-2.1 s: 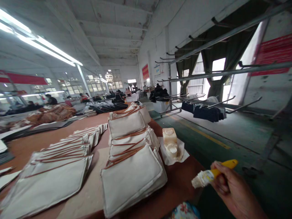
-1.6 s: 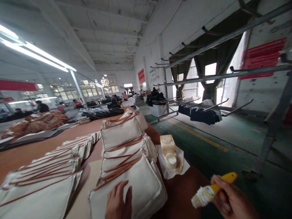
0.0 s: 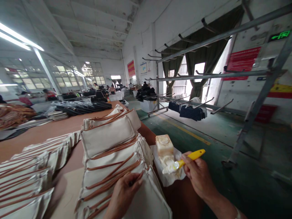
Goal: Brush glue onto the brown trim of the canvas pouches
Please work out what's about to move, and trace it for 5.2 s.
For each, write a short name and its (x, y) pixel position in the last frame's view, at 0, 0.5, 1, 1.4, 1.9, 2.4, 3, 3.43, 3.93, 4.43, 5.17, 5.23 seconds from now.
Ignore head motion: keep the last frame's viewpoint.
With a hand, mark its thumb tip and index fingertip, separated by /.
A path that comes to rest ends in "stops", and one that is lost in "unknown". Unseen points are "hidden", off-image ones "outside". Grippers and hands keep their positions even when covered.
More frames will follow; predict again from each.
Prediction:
yellow-handled glue brush: (182, 162) (171, 163) (170, 162) (170, 166) (223, 146) (207, 163) (196, 172) (185, 179) (157, 181) (159, 180) (156, 190) (161, 194)
canvas pouch with brown trim: (135, 204) (143, 210) (154, 215) (154, 216) (171, 211) (142, 218) outside outside outside outside outside outside
left hand: (143, 180)/(143, 181) (149, 190)/(148, 192) (153, 200)/(151, 205) (153, 200)/(150, 207) (140, 165)/(136, 168) unknown
right hand: (184, 157)/(183, 161) (168, 158)/(167, 163) (170, 156)/(172, 164) (170, 159)/(173, 167) (224, 140)/(228, 147) (207, 155)/(214, 165) (196, 162)/(198, 170) (187, 169)/(189, 178) (155, 173)/(156, 178) (158, 171)/(158, 177) (154, 187)/(159, 188) (160, 188)/(164, 185)

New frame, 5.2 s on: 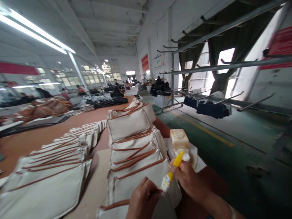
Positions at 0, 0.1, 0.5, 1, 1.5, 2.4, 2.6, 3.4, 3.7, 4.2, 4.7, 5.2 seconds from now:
yellow-handled glue brush: (172, 171) (177, 175) (190, 174) (203, 173) (209, 171) (202, 166) (204, 170) (211, 174) (213, 176) (212, 176) (213, 177) (202, 169)
canvas pouch with brown trim: (146, 212) (134, 216) (103, 217) (87, 171) stops
canvas pouch with brown trim: (135, 180) (135, 180) (135, 180) (135, 180) (156, 175) (159, 184) (159, 185) (153, 195) (153, 194) (152, 195) (151, 194) (152, 191)
left hand: (158, 195)/(156, 195) (157, 200)/(154, 195) (109, 200)/(102, 208) (106, 159)/(106, 154) (163, 162)/(162, 161) (164, 176)/(167, 177) (164, 177)/(167, 179) (164, 187)/(167, 183) (165, 186)/(168, 178) (170, 192)/(175, 190) (165, 185)/(168, 181) (164, 174)/(164, 170)
right hand: (171, 167)/(175, 170) (177, 170)/(181, 169) unknown

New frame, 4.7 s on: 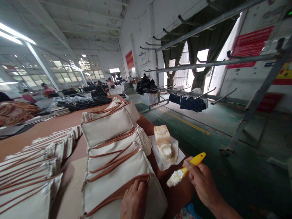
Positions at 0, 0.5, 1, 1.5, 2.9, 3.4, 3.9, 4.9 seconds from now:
yellow-handled glue brush: (186, 169) (177, 164) (160, 163) (169, 156) (244, 142) (204, 157) (178, 166) (168, 161)
canvas pouch with brown trim: (125, 203) (128, 199) (137, 204) (137, 207) hidden (125, 207) (130, 205) (132, 213)
left hand: (145, 187)/(148, 182) (144, 175)/(145, 172) (152, 182)/(155, 180) (151, 190)/(150, 191) unknown
right hand: (186, 161)/(185, 165) (177, 156)/(176, 160) (160, 155)/(161, 161) (166, 151)/(166, 155) (244, 137)/(252, 148) (207, 149)/(207, 156) (179, 159)/(179, 163) (168, 154)/(168, 160)

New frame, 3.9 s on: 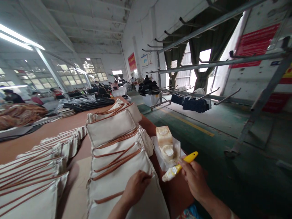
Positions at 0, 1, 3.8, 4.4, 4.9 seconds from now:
yellow-handled glue brush: (180, 166) (170, 161) (187, 164) (174, 145) (175, 156)
canvas pouch with brown trim: (132, 203) (135, 210) (49, 179) stops
canvas pouch with brown trim: (119, 176) (119, 176) (119, 176) (119, 176) (129, 176)
left hand: (148, 180)/(150, 182) (155, 196)/(155, 200) unknown
right hand: (181, 159)/(181, 163) (169, 154)/(170, 161) (188, 157)/(188, 162) (172, 145)/(171, 147) (174, 157)/(171, 158)

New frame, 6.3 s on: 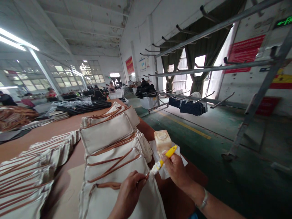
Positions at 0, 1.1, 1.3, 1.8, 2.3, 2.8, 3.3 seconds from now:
yellow-handled glue brush: (162, 161) (170, 170) (167, 177) (204, 162) (208, 161) (181, 171) (161, 165)
canvas pouch with brown trim: (128, 199) (126, 217) (126, 216) (135, 206) (119, 210) (124, 202) (128, 212)
left hand: (144, 179)/(147, 184) (149, 204)/(149, 208) (148, 202)/(147, 202) (144, 186)/(147, 192) (111, 208)/outside (121, 173)/(119, 178) (136, 190)/(139, 193)
right hand: (163, 154)/(164, 160) (167, 161)/(171, 168) (166, 165)/(169, 172) (206, 154)/(207, 161) (209, 153)/(212, 161) (181, 162)/(185, 172) (162, 155)/(164, 164)

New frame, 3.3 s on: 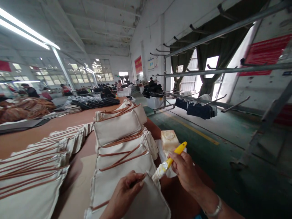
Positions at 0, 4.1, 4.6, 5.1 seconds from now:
yellow-handled glue brush: (169, 161) hidden hidden (181, 160)
canvas pouch with brown trim: (135, 202) (46, 189) stops
canvas pouch with brown trim: (120, 173) (120, 173) (127, 175) (146, 182)
left hand: (145, 181)/(146, 185) (54, 176)/(55, 172) (140, 157)/(141, 156) (152, 175)/(155, 176)

